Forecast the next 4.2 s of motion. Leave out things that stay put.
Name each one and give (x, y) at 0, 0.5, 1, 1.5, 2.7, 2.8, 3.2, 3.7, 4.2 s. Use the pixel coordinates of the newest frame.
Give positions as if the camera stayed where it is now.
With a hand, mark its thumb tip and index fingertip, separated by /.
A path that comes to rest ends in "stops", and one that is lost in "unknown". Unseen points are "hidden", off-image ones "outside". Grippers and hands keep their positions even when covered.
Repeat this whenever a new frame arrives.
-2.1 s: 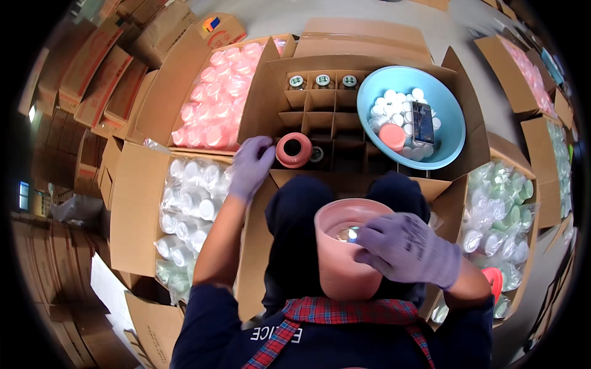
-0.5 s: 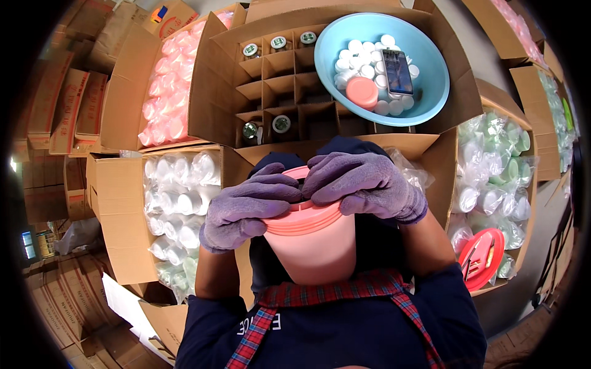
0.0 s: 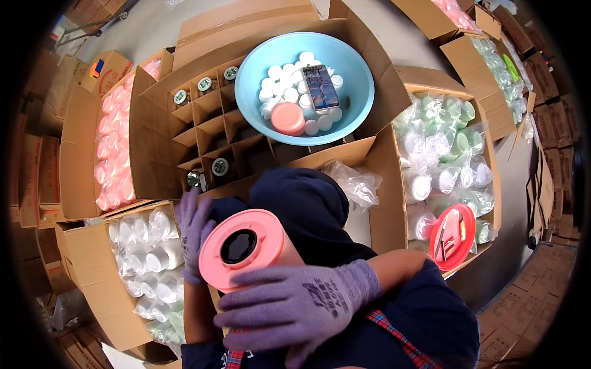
pink thermos body: (282, 254) (275, 247) (265, 279) (272, 279) (298, 295) (320, 287) (307, 292) (304, 303) (308, 291)
pink thermos base with black center: (240, 247) (235, 238) (246, 237) (256, 232) (305, 280) (335, 275) (340, 289) (347, 310) (334, 263)
small wooden tool: hidden hidden hidden hidden hidden hidden (408, 268) (356, 321) (437, 264)
left hand: (205, 229)/(203, 207) (215, 234)/(200, 210) (221, 246)/(220, 213) (206, 242)/(206, 194) (267, 295)/(271, 266) (281, 284)/(285, 262) (309, 260)/(305, 263) (320, 280)/(317, 271) (289, 281)/(281, 264)
right hand: (282, 344)/(238, 316) (273, 343)/(230, 294) (271, 306)/(238, 244) (266, 248)/(252, 231) (442, 229)/(451, 221) (444, 240)/(452, 231) (436, 274)/(435, 261) (376, 320)/(370, 314) (450, 277)/(452, 265)

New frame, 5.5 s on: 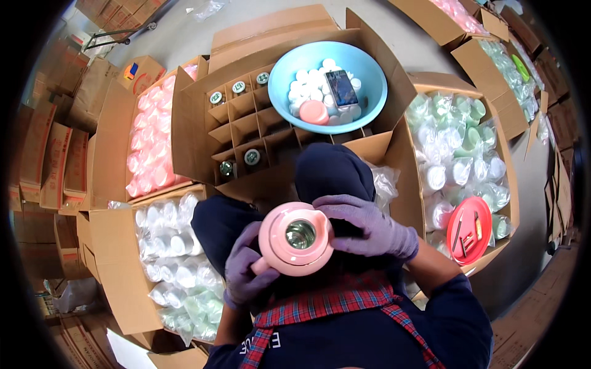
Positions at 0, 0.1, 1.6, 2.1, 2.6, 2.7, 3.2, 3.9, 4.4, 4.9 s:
pink thermos body: (295, 244) (293, 240) (296, 232) (294, 235) (299, 261) (302, 261) (301, 249) (288, 254) (313, 222) (324, 211)
silver glass liner: (300, 234) (292, 218) hidden hidden hidden hidden hidden hidden hidden hidden
pink thermos cap: (313, 113) (313, 113) (310, 117) (280, 194) (280, 203) (275, 207) (273, 204) (244, 204) (282, 197) (286, 182)
left hand: (277, 271)/(266, 262) (272, 261)/(263, 252) (272, 249)/(263, 248) (276, 244)/(267, 246) (291, 281)/(278, 266) (309, 301)/(294, 270) (321, 284)/(302, 257) (270, 221)/(271, 195) (398, 248)/(393, 247) (413, 224)/(411, 224)
right hand: (336, 228)/(324, 198) (341, 182)/(333, 168) (306, 115)/(299, 100) (294, 219)/(265, 182) (290, 224)/(282, 178) (274, 224)/(277, 189) (277, 193)/(264, 173) (241, 206)/(244, 194) (264, 195)/(251, 184) (286, 183)/(259, 170)

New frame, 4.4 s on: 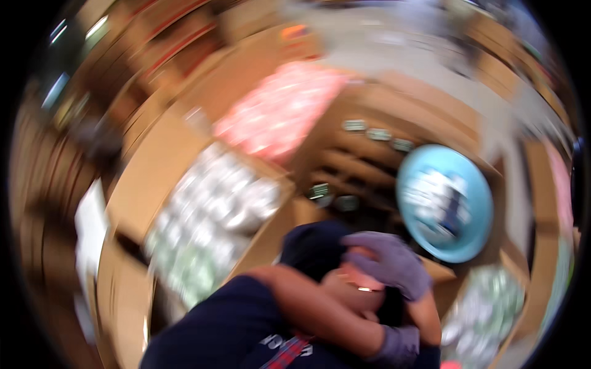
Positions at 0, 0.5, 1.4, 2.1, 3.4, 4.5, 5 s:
pink thermos body: (353, 295) (368, 296) (347, 283) (348, 303) (331, 303) (332, 318) (343, 307)
pink thermos cap: (360, 268) (375, 262) (370, 263) (373, 264) (340, 251) (361, 264) (364, 271)
clear plastic bag: hidden (258, 148) (258, 148) (267, 148) (407, 193) (382, 292) (364, 291)
left hand: (387, 362)/(384, 358) (415, 357)/(413, 354) (397, 335)/(409, 332) (273, 160)/(270, 152) (348, 183)/(354, 175) (298, 310)/(304, 309) (360, 353)/(375, 321)
right hand: (353, 259)/(349, 240) (377, 266)/(364, 236) (386, 247)/(369, 237) (386, 238)/(370, 230) (411, 204)/(431, 184) (362, 339)/(371, 328) outside/(330, 361)

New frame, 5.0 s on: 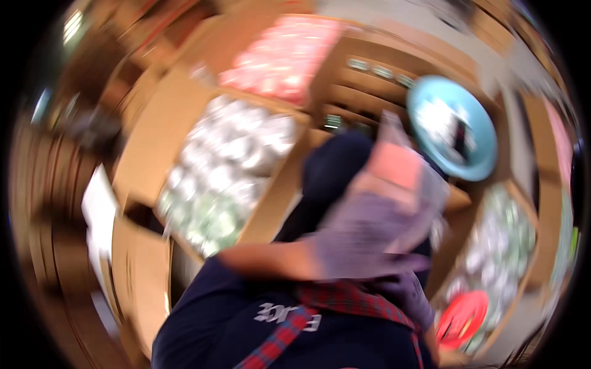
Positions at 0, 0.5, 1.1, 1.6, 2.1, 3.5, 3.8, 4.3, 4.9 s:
pink thermos body: (379, 212) (312, 238) (266, 177) (278, 181) (279, 161) stops
pink thermos cap: (395, 166) (255, 209) (268, 162) (275, 173) (277, 160) stops
clear plastic bag: (402, 175) (287, 228) (269, 171) (278, 178) (277, 163) stops
left hand: (405, 259)/(415, 215) (280, 263)/(286, 244) (255, 182)/(252, 171) (275, 176)/(272, 170) (348, 146)/(348, 139) (352, 130)/(353, 126) (354, 134)/(350, 129) (347, 139)/(346, 130) (359, 136)/(352, 131)
right hand: (373, 295)/(368, 283) (390, 283)/(391, 266) (375, 266)/(375, 250) (380, 199)/(374, 179) (381, 191)/(374, 174) (392, 197)/(385, 181) (389, 196)/(382, 183) stops

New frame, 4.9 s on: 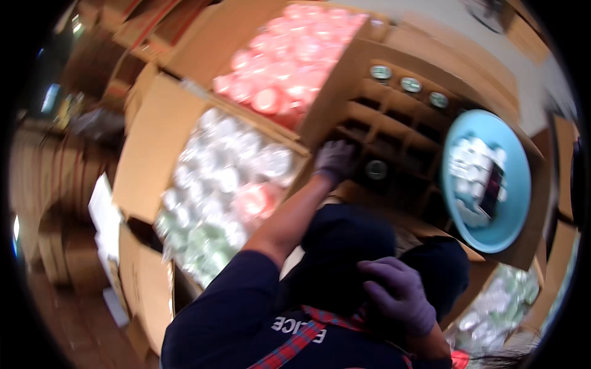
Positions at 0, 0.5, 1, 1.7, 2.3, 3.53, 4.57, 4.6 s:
white thermos body: (233, 180) (228, 178) (224, 177) (456, 343) (495, 295) (453, 341) (368, 328) (369, 336)
white thermos cap: (227, 179) (214, 175) (202, 172) (361, 339) (325, 176) (352, 145) (468, 192) (468, 192)
gray thermos base with black center: hidden hidden hidden hidden hidden hidden (397, 295) (385, 296)
left hand: (358, 160)/(350, 152) (257, 176)/(250, 162) (213, 178)/(200, 158) (353, 342)/(360, 270) (323, 187)/(302, 138) (355, 155)/(339, 116) (365, 266)/(389, 242) (357, 267)/(381, 247)
right hand: (367, 286)/(363, 265) (370, 291)/(366, 269) (356, 289)/(357, 268) (500, 312)/(498, 289) (509, 292)/(511, 268) (488, 324)/(494, 307) (368, 320)/(399, 295) (375, 319)/(407, 290)

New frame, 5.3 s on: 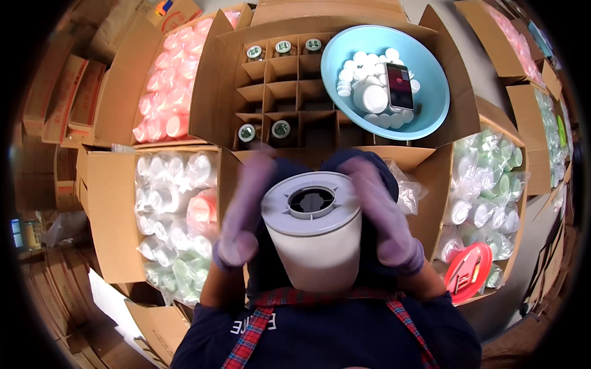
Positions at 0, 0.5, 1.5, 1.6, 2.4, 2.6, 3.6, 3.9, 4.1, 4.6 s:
white thermos body: (319, 254) (313, 253) (307, 220) (307, 220) (307, 220) (307, 220) (307, 220) (307, 220) (307, 220) (346, 262)
gray thermos base with black center: (310, 202) (312, 200) (263, 113) (259, 109) (254, 120) (248, 143) stops
silver glass liner: (281, 129) (281, 129) (281, 129) (281, 129) (281, 129) (281, 129) (254, 80) (276, 71) (327, 63) (396, 197)
left hand: (269, 208)/(258, 159) (290, 263)/(287, 175) (248, 123)/(235, 106) (257, 124)/(236, 104) (235, 129)/(225, 120) (230, 149)/(226, 145) (288, 105)/(217, 57) (250, 87)/(241, 66) (234, 169)/(230, 112) (273, 273)/(238, 217)
right hand: (390, 252)/(349, 176) (349, 202)/(331, 154) (266, 134)/(261, 91) (257, 104)/(268, 94) (268, 101)/(286, 108) (283, 138)/(286, 128) (262, 107)/(243, 30) (340, 99)/(332, 56) (392, 66)/(362, 54) (414, 222)/(408, 173)

